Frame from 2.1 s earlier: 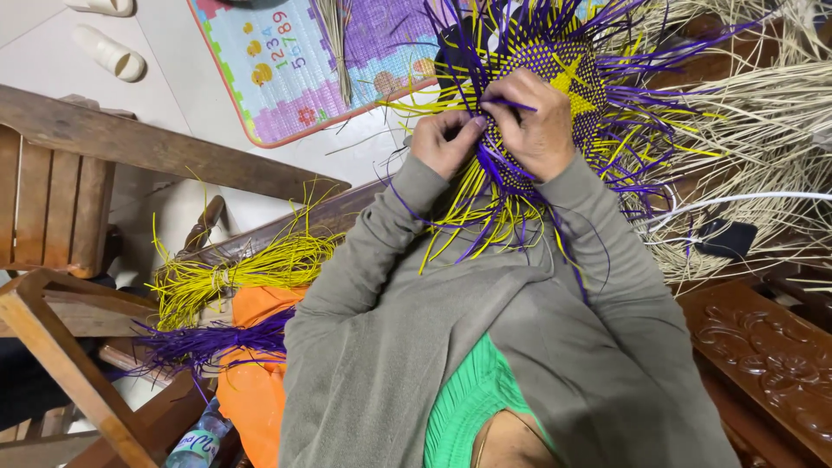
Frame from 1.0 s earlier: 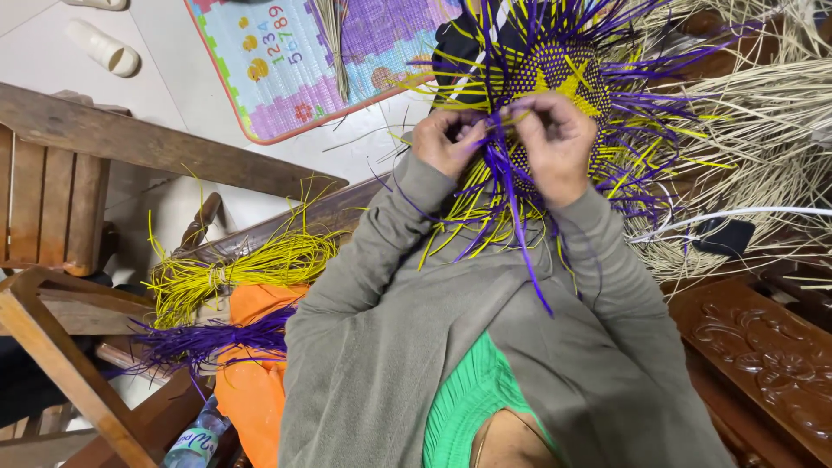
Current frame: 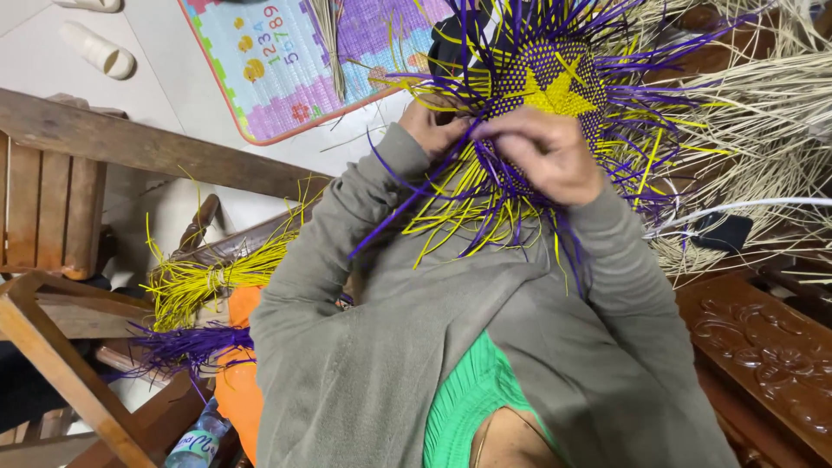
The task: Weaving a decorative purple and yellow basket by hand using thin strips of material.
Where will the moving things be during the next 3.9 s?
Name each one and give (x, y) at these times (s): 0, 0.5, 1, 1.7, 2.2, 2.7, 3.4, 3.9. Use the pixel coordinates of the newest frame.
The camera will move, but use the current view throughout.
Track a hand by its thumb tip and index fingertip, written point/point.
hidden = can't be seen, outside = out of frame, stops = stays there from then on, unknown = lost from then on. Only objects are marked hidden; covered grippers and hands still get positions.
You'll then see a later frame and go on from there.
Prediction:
left hand: (471, 121)/(477, 112) (477, 118)/(485, 101) (468, 119)/(471, 114) (473, 117)/(463, 109) (475, 115)/(470, 105) (470, 119)/(469, 104) (473, 113)/(468, 97) (475, 116)/(476, 109)
right hand: (499, 153)/(481, 140) (483, 114)/(489, 107) (483, 112)/(483, 102) (491, 132)/(488, 119) (481, 99)/(490, 94) (484, 110)/(488, 100) (482, 96)/(490, 90) (493, 108)/(493, 94)

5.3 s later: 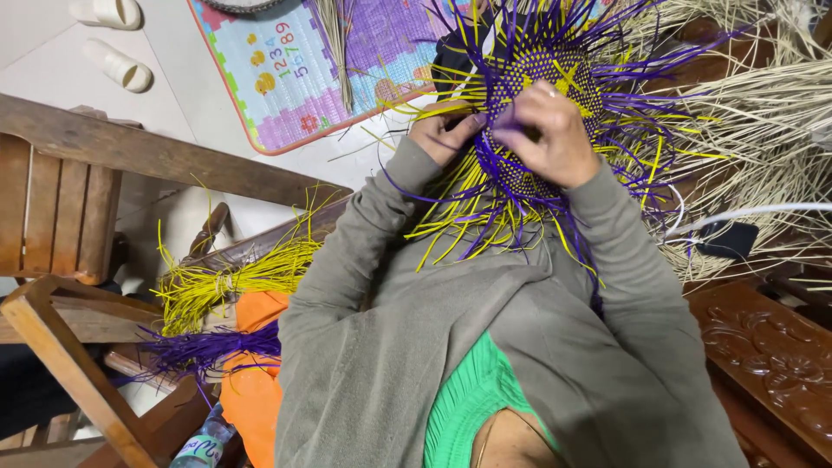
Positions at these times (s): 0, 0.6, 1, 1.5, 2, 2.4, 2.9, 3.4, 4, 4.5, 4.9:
left hand: (482, 119)/(483, 119) (483, 126)/(477, 113) (481, 132)/(482, 117) (483, 130)/(477, 119) (478, 130)/(471, 127) (471, 134)/(454, 142) (468, 128)/(460, 140) (465, 128)/(461, 132) (461, 120)/(464, 109) (469, 122)/(469, 113) (468, 119)/(466, 111)
right hand: (501, 124)/(510, 117) (501, 124)/(495, 117) (491, 130)/(491, 113) (489, 157)/(490, 139) (461, 182)/(465, 173) (435, 203)/(436, 194) (476, 178)/(462, 165) (473, 129)/(477, 116) (472, 114)/(477, 108) (484, 127)/(485, 117) (478, 106)/(485, 95)

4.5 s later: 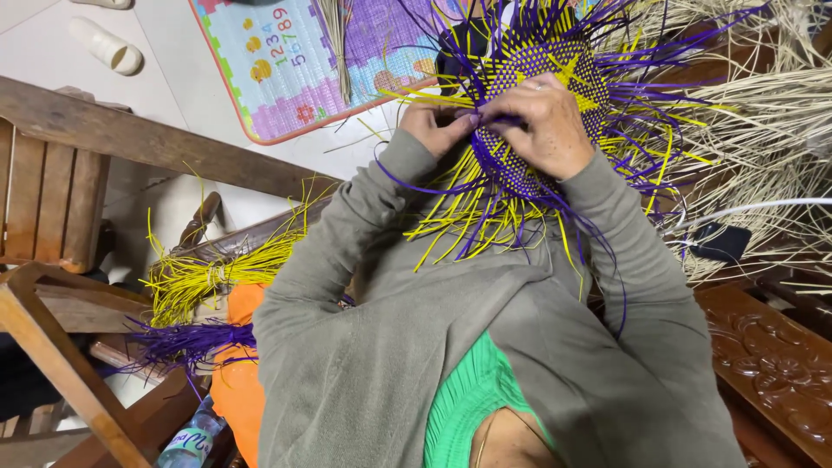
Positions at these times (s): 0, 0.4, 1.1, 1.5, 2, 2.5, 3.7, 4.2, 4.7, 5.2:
left hand: (474, 120)/(474, 111) (473, 117)/(470, 108) (477, 118)/(475, 106) (473, 116)/(471, 103) (480, 114)/(477, 100) (482, 117)/(478, 112) (472, 113)/(463, 128) (458, 121)/(455, 118) (471, 121)/(471, 115) (472, 116)/(471, 114)
right hand: (489, 125)/(491, 114) (484, 103)/(492, 93) (483, 101)/(484, 95) (490, 108)/(494, 95) (487, 94)/(493, 85) (509, 138)/(500, 129) (447, 186)/(438, 174) (504, 119)/(494, 103) (489, 115)/(489, 99) (481, 93)/(490, 91)

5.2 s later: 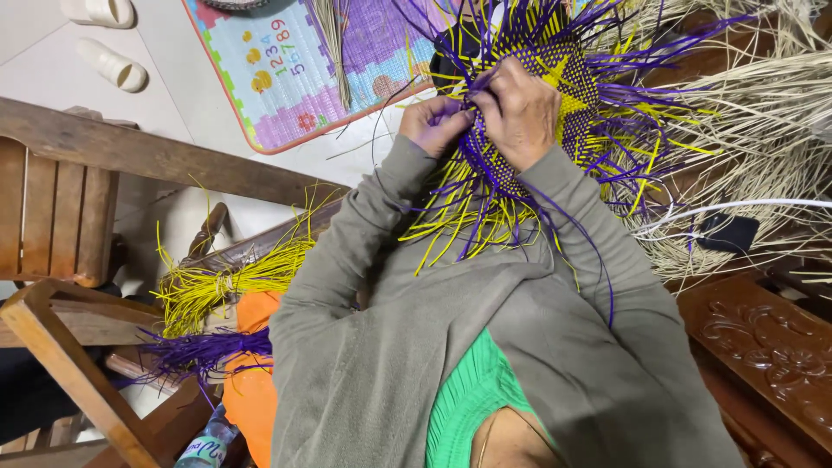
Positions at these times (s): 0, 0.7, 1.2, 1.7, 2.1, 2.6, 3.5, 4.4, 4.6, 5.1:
purple and yellow woven basket: (533, 113) (533, 110) (532, 106) (524, 124) (521, 125) (523, 122) (532, 109) stops
left hand: (468, 117)/(467, 115) (460, 120)/(459, 120) (455, 113)/(459, 111) (449, 122)/(457, 120) (450, 117)/(455, 121) (451, 117)/(458, 117) (454, 114)/(460, 115) (464, 117)/(466, 116) stops
right hand: (475, 95)/(484, 93) (467, 111)/(478, 101) (475, 106)/(483, 94) (504, 67)/(494, 62) (507, 60)/(498, 58) (501, 69)/(496, 64) (469, 110)/(485, 96) (484, 130)/(483, 117) (477, 103)/(482, 94) (478, 112)/(485, 99)

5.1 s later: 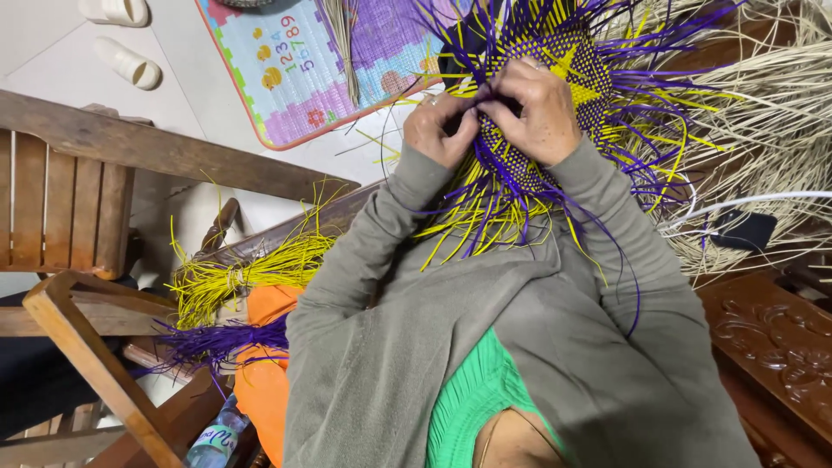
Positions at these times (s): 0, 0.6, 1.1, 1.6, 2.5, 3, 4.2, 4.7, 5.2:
purple and yellow woven basket: (543, 107) (551, 102) (595, 110) (599, 121) (589, 137) (591, 136) (582, 130) stops
left hand: (472, 113)/(473, 102) (485, 123)/(474, 127) (517, 123)/(512, 118) (531, 134)/(522, 127) (528, 130)/(524, 116) (529, 128)/(532, 114) (512, 116)/(511, 112) (509, 116)/(503, 125) (510, 119)/(508, 120)
right hand: (484, 107)/(491, 94) (489, 106)/(493, 97) (535, 117)/(542, 102) (549, 110)/(550, 103) (549, 136)/(550, 121) (544, 135)/(551, 112) (563, 124)/(564, 105) (534, 123)/(535, 112) (531, 112)/(539, 99)

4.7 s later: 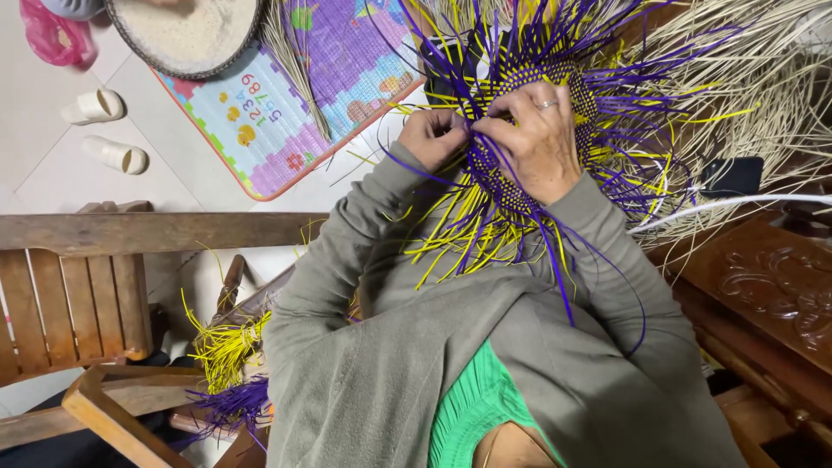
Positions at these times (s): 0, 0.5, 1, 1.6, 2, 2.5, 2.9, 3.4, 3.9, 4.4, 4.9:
left hand: (465, 132)/(463, 141) (466, 134)/(466, 135) (466, 135)/(470, 138) (473, 131)/(467, 129) (478, 129)/(474, 136) (479, 126)/(471, 124) (477, 132)/(474, 122) (475, 131)/(472, 123) (485, 125)/(480, 136) (484, 130)/(479, 133) (478, 130)/(470, 131)
right hand: (483, 136)/(480, 126) (479, 126)/(483, 112) (488, 151)/(485, 140) (484, 129)/(493, 118) (497, 148)/(496, 134) (490, 123)/(497, 113) (494, 127)/(495, 114) (491, 132)/(498, 123) (492, 104)/(500, 98) (615, 244)/(571, 243) (489, 210)/(509, 214)

